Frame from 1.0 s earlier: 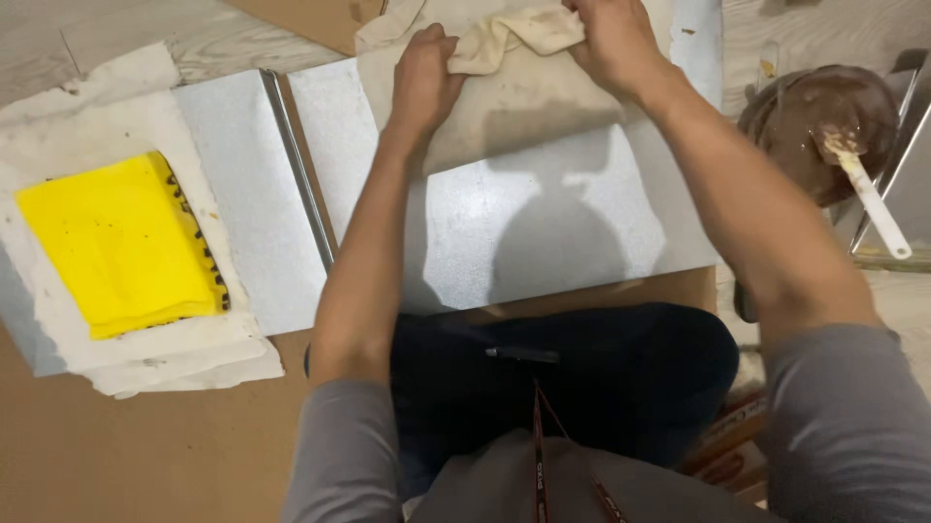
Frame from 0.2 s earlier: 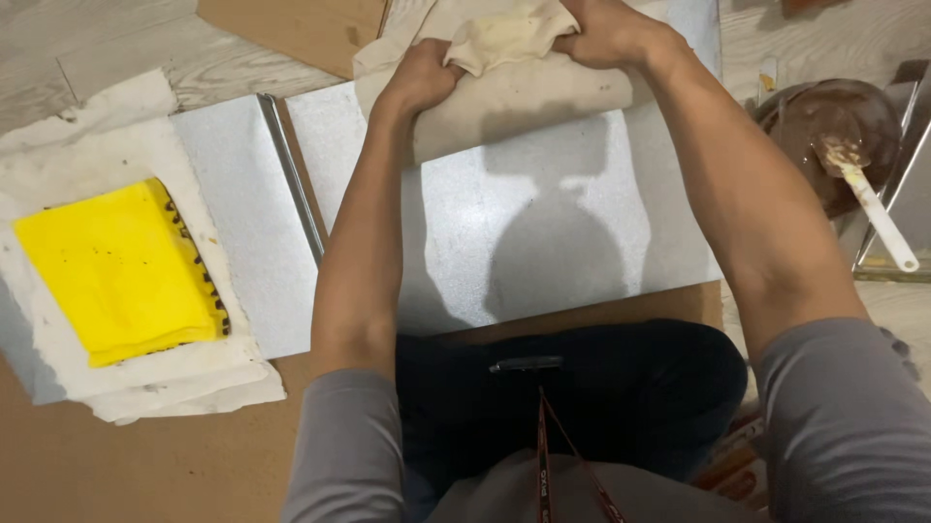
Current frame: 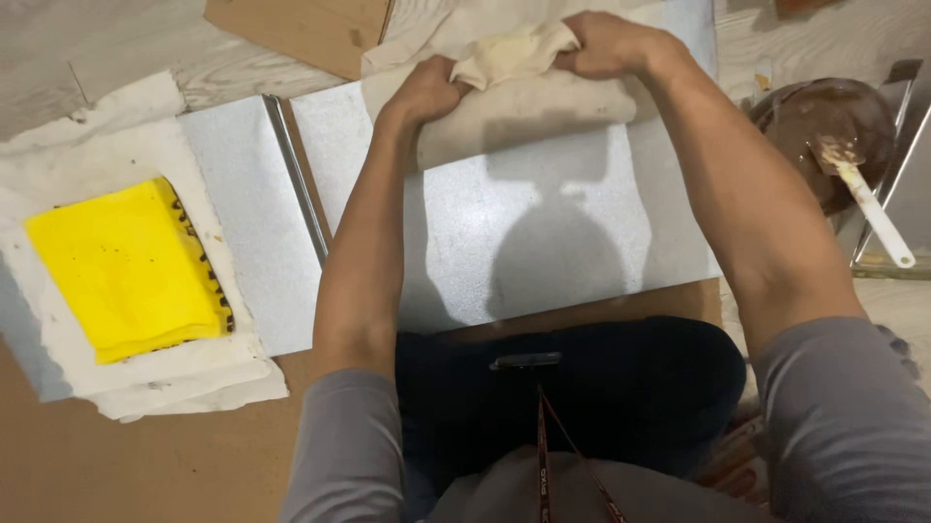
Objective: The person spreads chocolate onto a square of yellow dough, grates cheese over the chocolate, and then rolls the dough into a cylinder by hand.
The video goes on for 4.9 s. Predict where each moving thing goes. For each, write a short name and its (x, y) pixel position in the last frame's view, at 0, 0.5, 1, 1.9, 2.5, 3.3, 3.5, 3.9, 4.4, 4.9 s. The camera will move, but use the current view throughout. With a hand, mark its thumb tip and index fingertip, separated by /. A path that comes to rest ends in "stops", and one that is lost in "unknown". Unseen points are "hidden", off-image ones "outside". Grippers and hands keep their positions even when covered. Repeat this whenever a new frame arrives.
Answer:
white spatula: (868, 203) (868, 203) (868, 203) (868, 203) (868, 203) (868, 203) (868, 203) (868, 203) (860, 201) (902, 266)
left hand: (475, 78)/(472, 84) (445, 49)/outside (492, 143)/(483, 58) (454, 190)/(459, 96) (531, 309)/(532, 286) outside/(316, 520) (343, 522)/(340, 490) (506, 415)/(505, 389) (634, 316)/(632, 298) (808, 222)/(776, 216)
right hand: (547, 63)/(544, 57) (547, 46)/(547, 40) (525, 105)/(513, 28) (569, 169)/(542, 70) (770, 467)/(822, 449) outside outside (921, 439)/outside (857, 231)/(857, 195) (903, 299)/(895, 266)

